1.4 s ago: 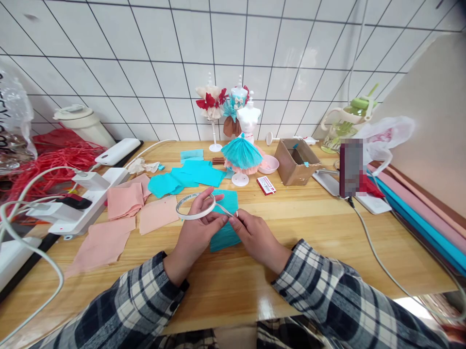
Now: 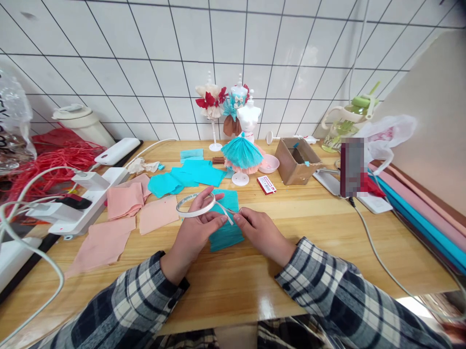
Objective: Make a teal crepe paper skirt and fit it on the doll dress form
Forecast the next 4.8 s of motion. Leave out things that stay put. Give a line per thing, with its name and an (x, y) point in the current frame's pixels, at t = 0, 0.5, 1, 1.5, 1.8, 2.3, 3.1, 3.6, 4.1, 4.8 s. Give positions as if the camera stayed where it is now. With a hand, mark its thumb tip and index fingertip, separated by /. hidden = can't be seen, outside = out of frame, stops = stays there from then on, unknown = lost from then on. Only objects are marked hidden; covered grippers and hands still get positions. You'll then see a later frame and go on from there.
white tape roll: (196, 205) (196, 205) (198, 206) (201, 207) (201, 207) (203, 207) (211, 209) (208, 208) (205, 208) (196, 204)
small scissors: (232, 212) (232, 214) (234, 215) (235, 214) (235, 214) (237, 214) (246, 212) (248, 210) (246, 212) (238, 212)
left hand: (227, 216)/(214, 188) (228, 216)/(214, 188) (231, 218)/(216, 189) (235, 221)/(221, 192) (235, 222)/(222, 190) (233, 222)/(222, 192) (241, 233)/(228, 194) (230, 213)/(224, 193) (232, 219)/(219, 192) (224, 211)/(210, 188)
right hand: (233, 216)/(241, 229) (232, 218)/(240, 229) (232, 218)/(238, 229) (232, 218)/(236, 227) (233, 217)/(237, 228) (233, 217)/(236, 224) (235, 218)/(236, 218) (237, 217)/(241, 222) (233, 218)/(236, 222) (243, 209)/(245, 229)

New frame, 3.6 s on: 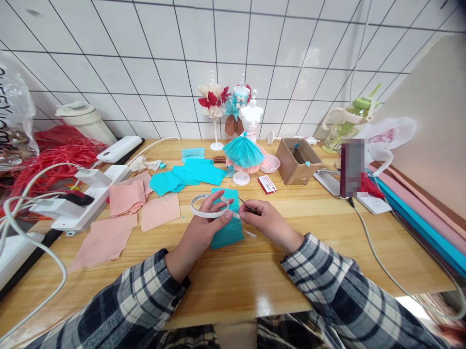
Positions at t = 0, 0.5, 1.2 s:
white tape roll: (210, 206) (207, 205) (198, 202)
small scissors: (250, 208) (247, 210) (239, 210)
left hand: (232, 211)/(226, 192) (234, 217)/(221, 191) (226, 209)/(212, 187)
right hand: (238, 215)/(243, 220) (235, 216)/(238, 220) (245, 207)/(246, 227)

